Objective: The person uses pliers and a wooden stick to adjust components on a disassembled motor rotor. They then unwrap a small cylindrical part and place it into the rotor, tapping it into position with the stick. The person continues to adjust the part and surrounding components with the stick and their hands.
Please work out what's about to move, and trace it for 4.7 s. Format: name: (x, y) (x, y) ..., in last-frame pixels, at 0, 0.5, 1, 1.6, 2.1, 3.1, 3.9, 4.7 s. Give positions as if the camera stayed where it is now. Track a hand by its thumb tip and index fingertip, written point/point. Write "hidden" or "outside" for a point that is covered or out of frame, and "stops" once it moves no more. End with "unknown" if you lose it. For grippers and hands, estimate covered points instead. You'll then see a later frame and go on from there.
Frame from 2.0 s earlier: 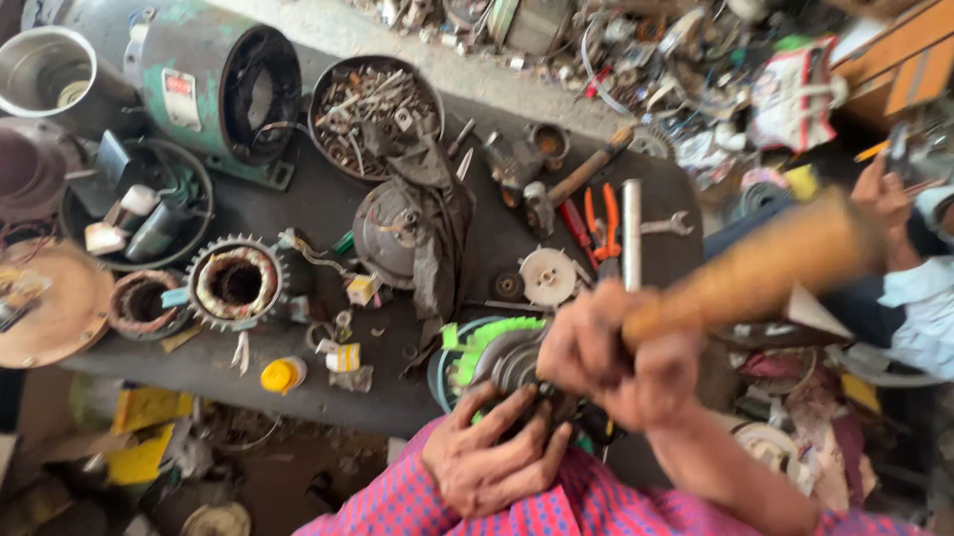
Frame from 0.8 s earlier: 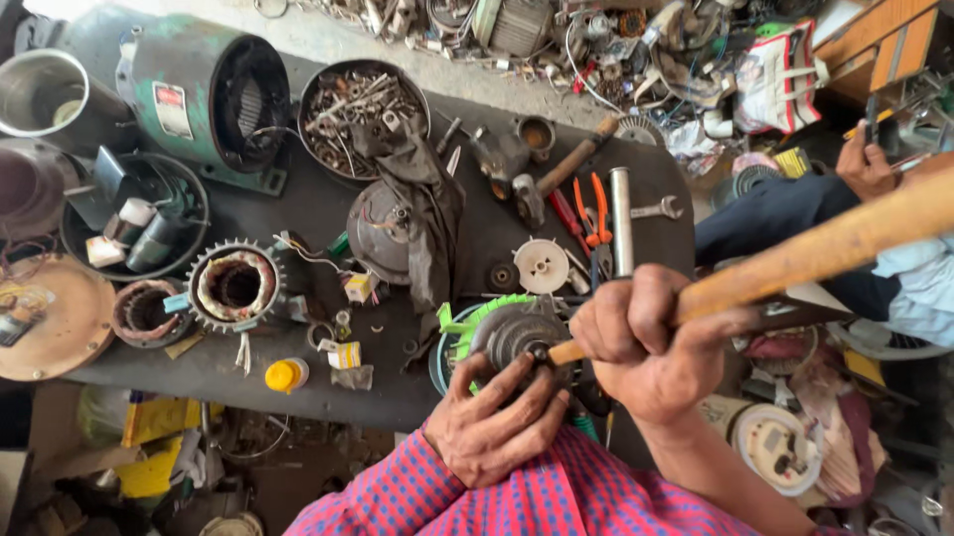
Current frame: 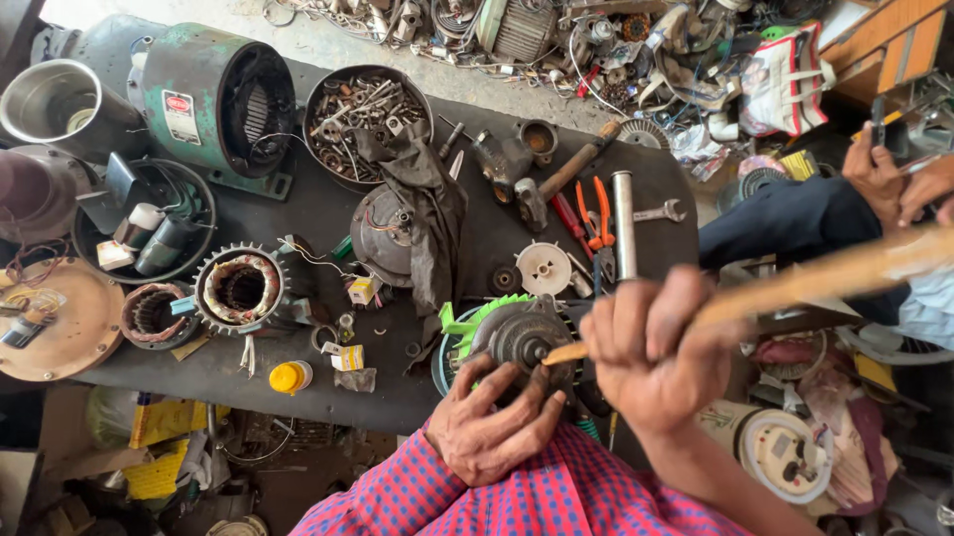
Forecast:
wooden stick: (760, 295) (560, 339) (576, 298) (555, 328) (561, 336) (557, 324) (584, 293) (747, 367)
small cylindrical spring seal: hidden hidden (559, 323) (537, 346) (536, 350) (539, 342) (568, 317) (675, 366)
left hand: (536, 427)/(561, 397) (531, 420)/(554, 391) (524, 419)/(540, 393) (525, 413)/(539, 391) (525, 413)/(539, 391) (527, 409)/(539, 387) (431, 381)/(423, 361) (361, 389)/(348, 345)
right hand: (739, 338)/(665, 344) (549, 377)/(532, 328) (563, 349)/(554, 299) (547, 362)/(545, 317) (546, 361)/(539, 327) (549, 361)/(548, 310) (570, 345)/(575, 301) (683, 389)/(703, 352)

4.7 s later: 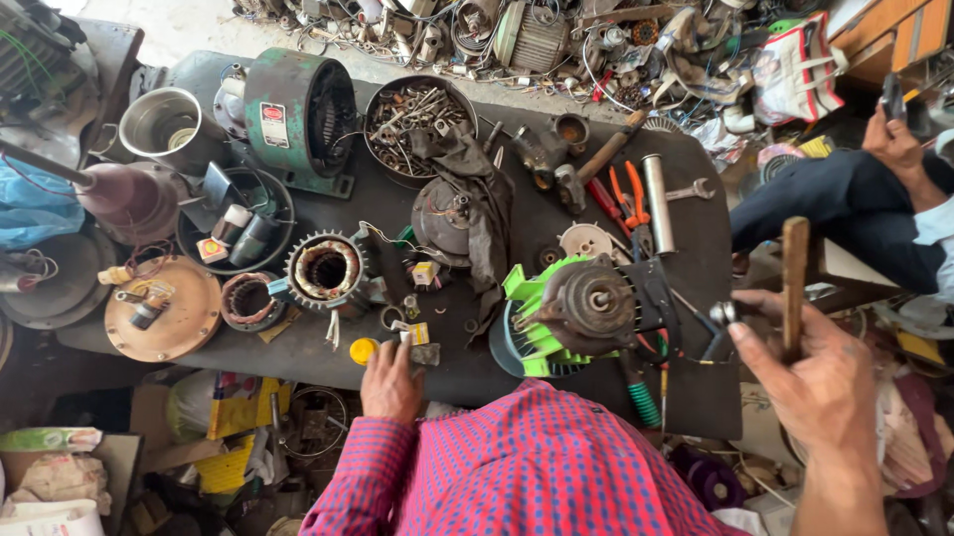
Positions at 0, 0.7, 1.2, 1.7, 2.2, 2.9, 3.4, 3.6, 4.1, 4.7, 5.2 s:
wooden stick: (793, 305) (798, 388) (784, 381) (608, 345) (582, 391) (642, 380) (621, 370) (608, 377) (584, 384) (585, 366) (676, 359)
small cylindrical spring seal: (724, 313) (728, 381) (706, 373) (565, 336) (541, 363) (588, 372) (563, 373) (564, 369) (562, 366) (560, 362) (614, 370)
small plastic-wrapped ring: (410, 307) (416, 291) (420, 281) (487, 335) (514, 368) (542, 380) (536, 364) (535, 359) (533, 369) (540, 357) (407, 277)
left hand: (422, 368)/(408, 328) (432, 312)/(446, 281) (422, 309)/(433, 270) (473, 346)/(508, 280) (506, 388)/(547, 270) (535, 409)/(589, 318) (531, 394)/(580, 296) (530, 387)/(578, 291) (524, 395)/(572, 298) (522, 366)/(565, 304) (414, 293)/(415, 245)
right hand: (734, 332)/(749, 298) (734, 398)/(746, 367) (712, 387)/(722, 366) (565, 365)/(576, 325) (540, 389)/(561, 349) (599, 393)/(601, 354) (577, 387)/(589, 363) (573, 381)/(579, 363) (553, 385)/(563, 348) (556, 371)/(574, 343) (601, 380)/(610, 353)

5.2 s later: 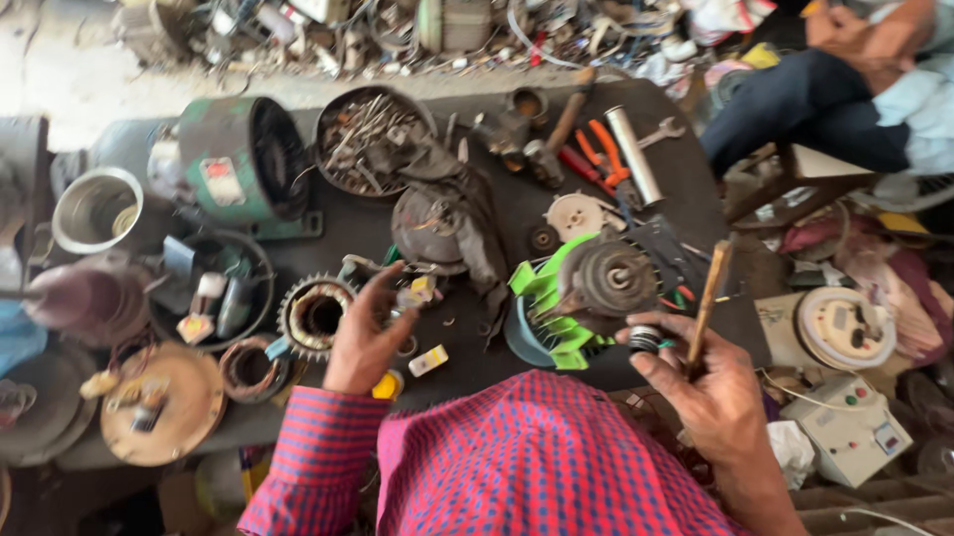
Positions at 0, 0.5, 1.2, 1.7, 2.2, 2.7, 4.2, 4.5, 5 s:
wooden stick: (705, 313) (666, 327) (596, 324) (585, 309) (578, 319) (585, 300) (733, 294) (706, 295) (563, 287)
small cylindrical spring seal: (645, 339) (626, 332) (568, 337) (570, 333) (573, 345) (568, 320) (694, 305) (674, 306) hidden
small plastic-wrapped ring: (410, 302) (467, 329) (521, 342) (530, 347) (537, 353) (540, 336) (663, 295) (643, 298) (541, 302)
small yellow and white box: (428, 360) (428, 360) (428, 360) (428, 360) (428, 360) hidden hidden (467, 317) (492, 307)
left hand: (419, 315)/(407, 265) (464, 348)/(455, 282) (521, 363)/(534, 286) (524, 371)/(548, 301) (515, 366)/(539, 300) (516, 342)/(525, 289) (469, 336)/(464, 328) (469, 306)/(486, 287) (504, 328)/(505, 276)
right hand: (636, 353)/(635, 323) (618, 342)/(613, 312) (567, 350)/(559, 313) (573, 334)/(560, 319) (569, 353)/(573, 320) (561, 338)/(576, 297) (670, 317)/(693, 283) (649, 322)/(667, 284) (555, 315)/(566, 273)

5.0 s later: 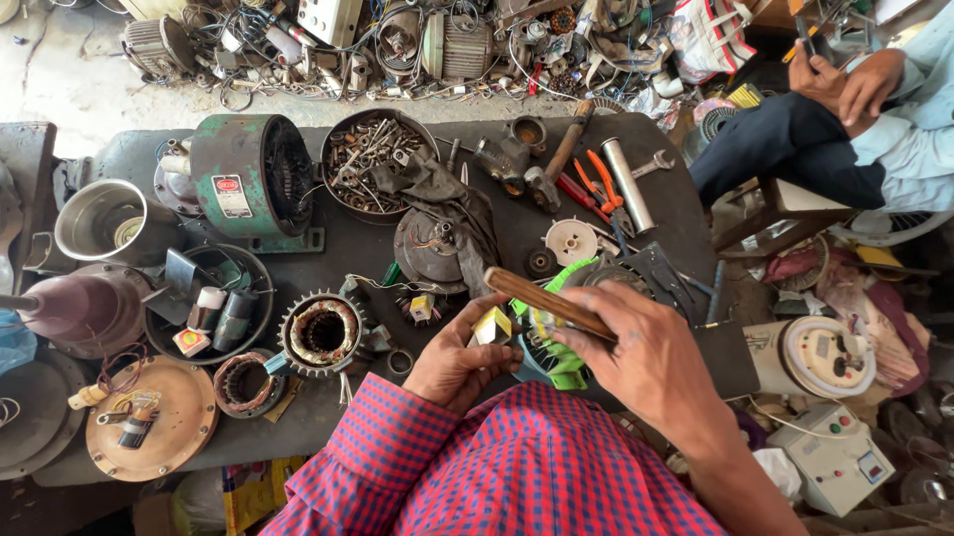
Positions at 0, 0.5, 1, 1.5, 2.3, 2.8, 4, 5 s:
wooden stick: (563, 310) (546, 314) (568, 323) (557, 317) (523, 349) (536, 335) (580, 296) (567, 328)
small plastic-wrapped ring: (543, 323) (522, 328) (524, 334) (513, 328) hidden hidden (529, 323) (537, 338)
small yellow and white box: (493, 328) (498, 350) (495, 344) (494, 341) (500, 341) (504, 341) (518, 327) (523, 335)
left hand: (503, 348)/(504, 297) (494, 319)/(522, 308) (493, 306)/(520, 293) (494, 302)/(518, 291) (479, 301)/(513, 292) (491, 298)/(525, 286) (513, 315)/(534, 289) (512, 316)/(538, 283)
right hand: (556, 336)/(567, 296) (538, 340)/(546, 305) (538, 346)/(542, 303) (531, 341)/(541, 309) (518, 361)/(504, 326) (544, 355)/(536, 317) (569, 330)/(572, 314) (573, 362)/(572, 339)

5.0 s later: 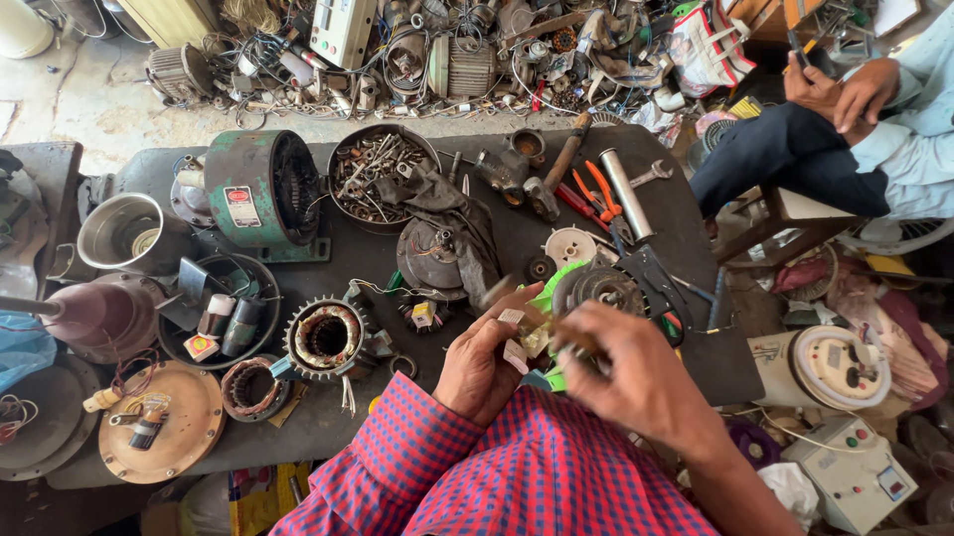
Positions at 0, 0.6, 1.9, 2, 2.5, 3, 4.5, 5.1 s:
wooden stick: (563, 331) (562, 345) (544, 368) (553, 376) (552, 383) (590, 352) (570, 349) (567, 378)
left hand: (509, 319)/(535, 287) (510, 310)/(537, 286) (511, 318)/(543, 299) (512, 314)/(546, 295) (519, 336)/(541, 306) (525, 347)/(539, 304) (509, 332)/(542, 294) (515, 340)/(533, 296)
right hand: (568, 363)/(569, 341) (540, 367)/(533, 317) (548, 361)/(533, 329) (560, 367)/(526, 330) (565, 365)/(534, 349) (565, 349)/(552, 329) (546, 355)/(543, 321) (573, 367)/(537, 338)

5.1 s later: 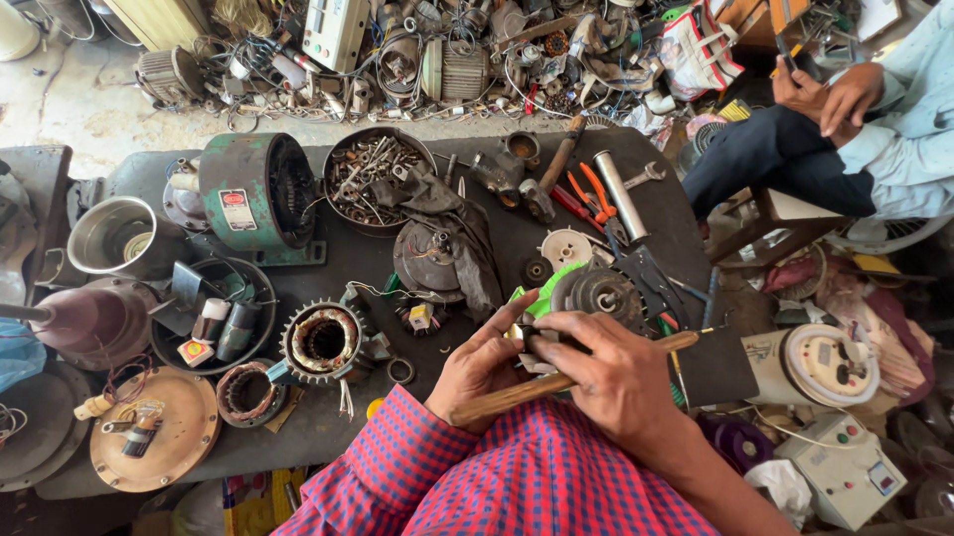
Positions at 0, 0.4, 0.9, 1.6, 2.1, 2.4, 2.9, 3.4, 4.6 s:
wooden stick: (566, 378) (578, 363) (584, 324) (565, 415) (580, 378) (595, 395) (592, 441) (585, 434) (587, 399)
small yellow and white box: (532, 345) (527, 347) (534, 361) (528, 356) (534, 357) (539, 362) (540, 374) (543, 376) (535, 382)
left hand: (514, 342)/(530, 298) (522, 345)/(533, 293) (538, 364)/(551, 298) (529, 354)/(551, 328) (540, 366)/(562, 326) (557, 379)/(577, 328) (550, 398)/(586, 335) (554, 404)/(590, 339) (543, 398)/(576, 306)
right hand: (572, 368)/(536, 339) (544, 368)/(543, 322) (544, 363)/(550, 331) (534, 390)/(530, 361) (558, 376)/(546, 340) (560, 381)/(554, 348) (568, 399)/(556, 368) (567, 408)/(555, 376) (563, 402)/(571, 365)

